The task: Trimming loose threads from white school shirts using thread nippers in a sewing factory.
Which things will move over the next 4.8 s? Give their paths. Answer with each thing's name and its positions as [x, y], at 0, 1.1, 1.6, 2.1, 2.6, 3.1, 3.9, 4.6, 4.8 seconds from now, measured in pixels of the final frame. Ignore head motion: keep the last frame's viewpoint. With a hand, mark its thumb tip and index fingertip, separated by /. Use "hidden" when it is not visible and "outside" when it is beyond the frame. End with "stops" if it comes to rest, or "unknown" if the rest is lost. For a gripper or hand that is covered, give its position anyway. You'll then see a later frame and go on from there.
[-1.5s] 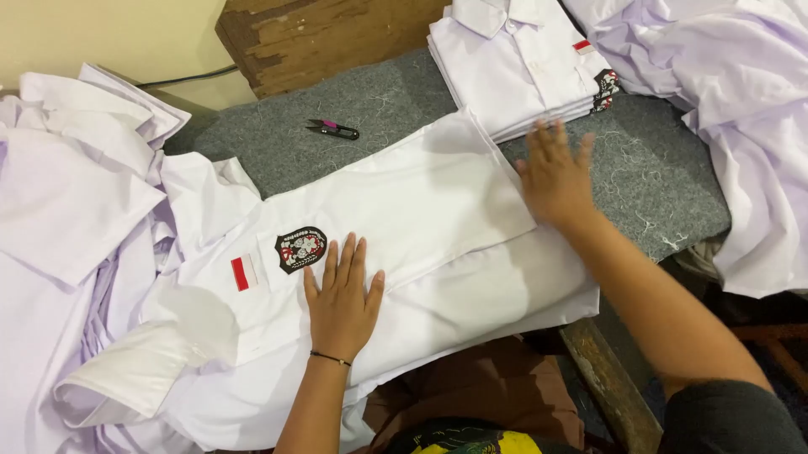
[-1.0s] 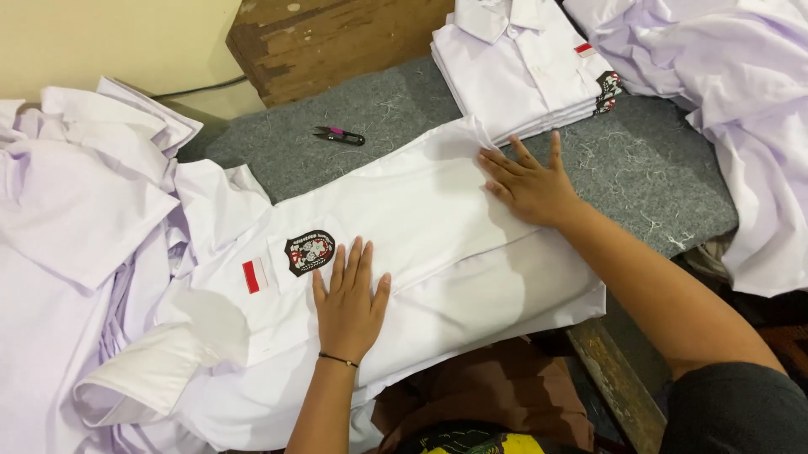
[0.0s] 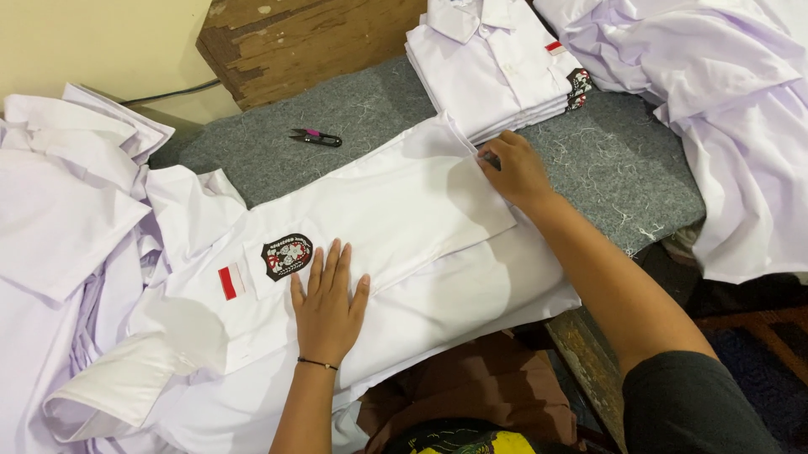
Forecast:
white short-sleeved school shirt with badge: [346, 277] [346, 277] [343, 282] [348, 287] [353, 283] [357, 287] [363, 288] [354, 289] [352, 292]
right hand: [484, 164]/[483, 155] [521, 162]/[524, 162] [506, 199]/[517, 202] [512, 185]/[530, 196] [512, 200]/[539, 215] [536, 181]/[556, 195] [335, 326]/[317, 308] [262, 357]/[211, 354] [247, 391]/[212, 373]

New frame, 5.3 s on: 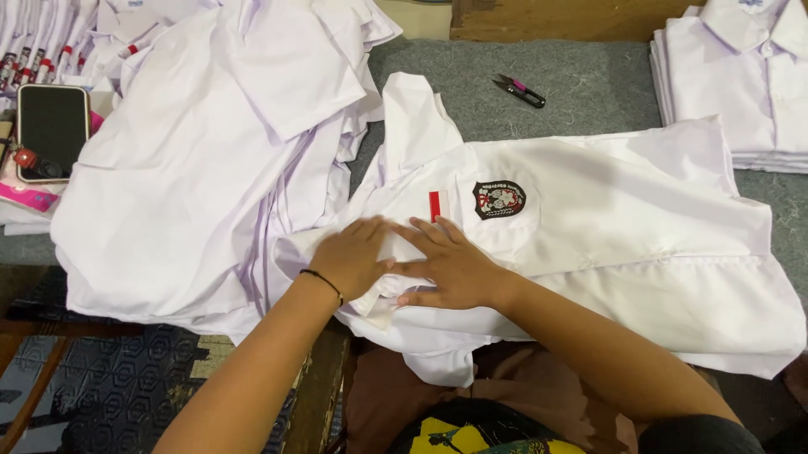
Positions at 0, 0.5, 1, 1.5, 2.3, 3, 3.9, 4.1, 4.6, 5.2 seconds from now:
white short-sleeved school shirt with badge: [524, 252] [519, 250] [519, 250] [519, 250] [519, 250] [516, 240] [504, 231] [503, 233] [502, 227] [509, 233]
left hand: [392, 263]/[387, 228] [389, 277]/[365, 225] [390, 279]/[363, 226] [388, 279]/[364, 226] [387, 277]/[366, 219] [387, 271]/[369, 214] [351, 267]/[322, 212] [338, 274]/[317, 217] [336, 259]/[325, 223] [349, 241]/[328, 217]
right hand: [400, 306]/[387, 272] [428, 243]/[417, 216] [414, 232]/[410, 219] [421, 205]/[426, 208] [440, 79]/[428, 75] [445, 89]/[477, 82] [398, 56]/[406, 74] [410, 58]/[419, 74] [414, 61]/[424, 58] [389, 136]/[379, 116]

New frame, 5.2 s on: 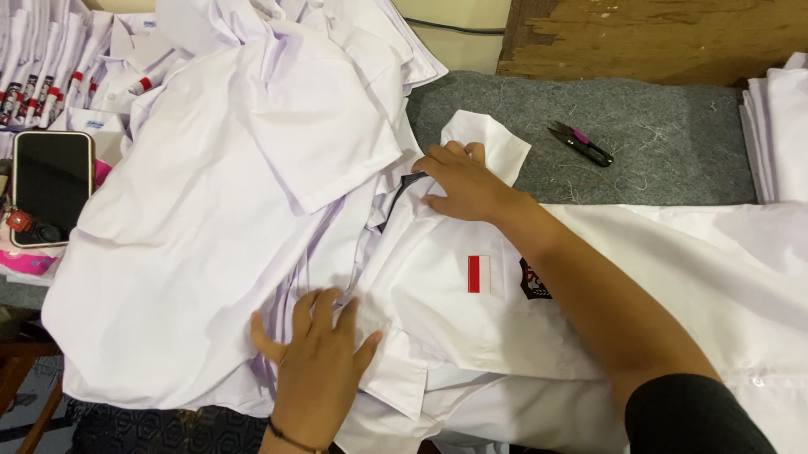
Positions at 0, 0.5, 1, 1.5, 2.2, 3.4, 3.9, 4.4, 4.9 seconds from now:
left hand: [378, 339]/[354, 306] [434, 284]/[413, 237] [417, 264]/[385, 234] [425, 263]/[419, 228] [423, 264]/[402, 231] [423, 263]/[403, 230] [423, 265]/[402, 230] [426, 277]/[388, 216] [426, 278]/[390, 215]
right hand: [427, 199]/[416, 174] [425, 178]/[425, 178] [572, 141]/[562, 137] [436, 236]/[424, 228] [453, 192]/[447, 195] [462, 218]/[462, 215] [550, 155]/[549, 168] [427, 239]/[410, 233] [409, 252]/[414, 252]

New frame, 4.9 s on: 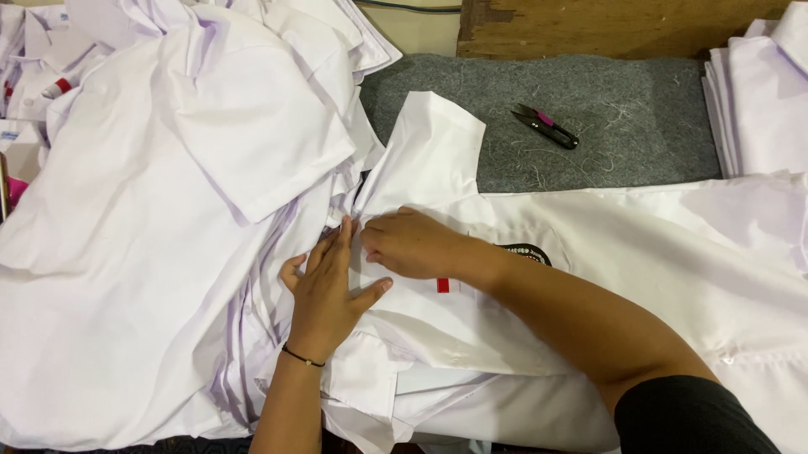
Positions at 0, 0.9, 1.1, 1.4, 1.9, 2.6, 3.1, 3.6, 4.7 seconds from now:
left hand: [388, 281]/[345, 217] [388, 281]/[358, 225] [389, 281]/[358, 226] [388, 280]/[359, 225] [389, 281]/[361, 226] [403, 431]/[439, 371] outside/[397, 411] [423, 297]/[404, 250] [387, 218]/[374, 189]
right hand: [370, 254]/[375, 253] [508, 83]/[508, 73] [504, 82]/[488, 95] [516, 76]/[508, 72] [479, 115]/[451, 125] [593, 324]/[580, 269] [802, 359]/[798, 299] outside outside

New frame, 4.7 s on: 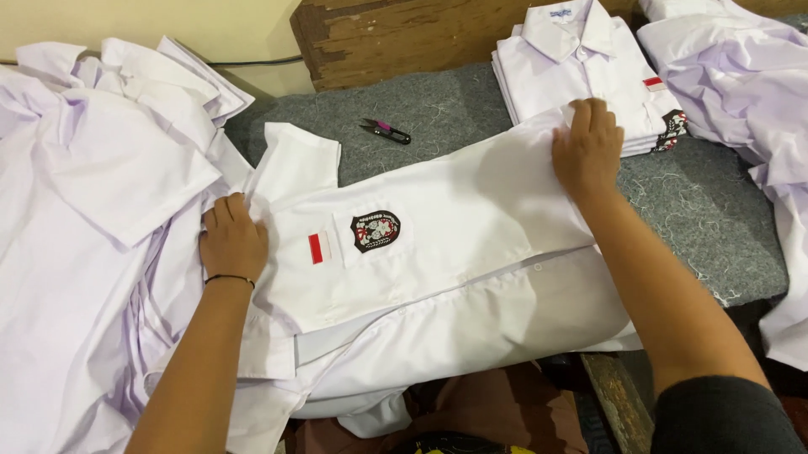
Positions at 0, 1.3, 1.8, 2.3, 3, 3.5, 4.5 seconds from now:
left hand: [261, 225]/[239, 203] [502, 314]/[477, 265] [509, 341]/[513, 298] [507, 318]/[500, 267] [342, 398]/[340, 348] outside/[172, 375] [173, 260]/[156, 257]
right hand: [561, 131]/[574, 107] [511, 281]/[505, 244] [565, 258]/[557, 246] [556, 267]/[544, 243] [607, 239]/[620, 218] [602, 225]/[624, 233] [607, 173]/[622, 189]

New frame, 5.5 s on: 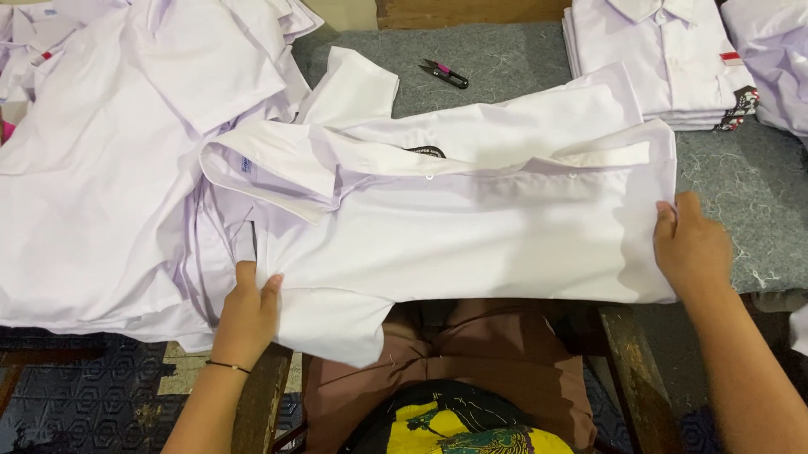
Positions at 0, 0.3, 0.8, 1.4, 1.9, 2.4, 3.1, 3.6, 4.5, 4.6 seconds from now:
left hand: [275, 278]/[262, 282] [279, 285]/[252, 265] [342, 219]/[344, 189] [335, 192]/[330, 174] [304, 192]/[318, 159] [449, 238]/[439, 202] [365, 228]/[347, 200] [422, 226]/[410, 192] [287, 277]/[259, 258] [287, 277]/[266, 260]
right hand: [665, 210]/[677, 216] [657, 222]/[674, 219] [656, 192]/[695, 164] [649, 157]/[653, 163] [640, 149]/[661, 133] [459, 249]/[463, 215] [650, 230]/[673, 204] [518, 232]/[527, 187] [666, 243]/[684, 249] [669, 243]/[684, 248]

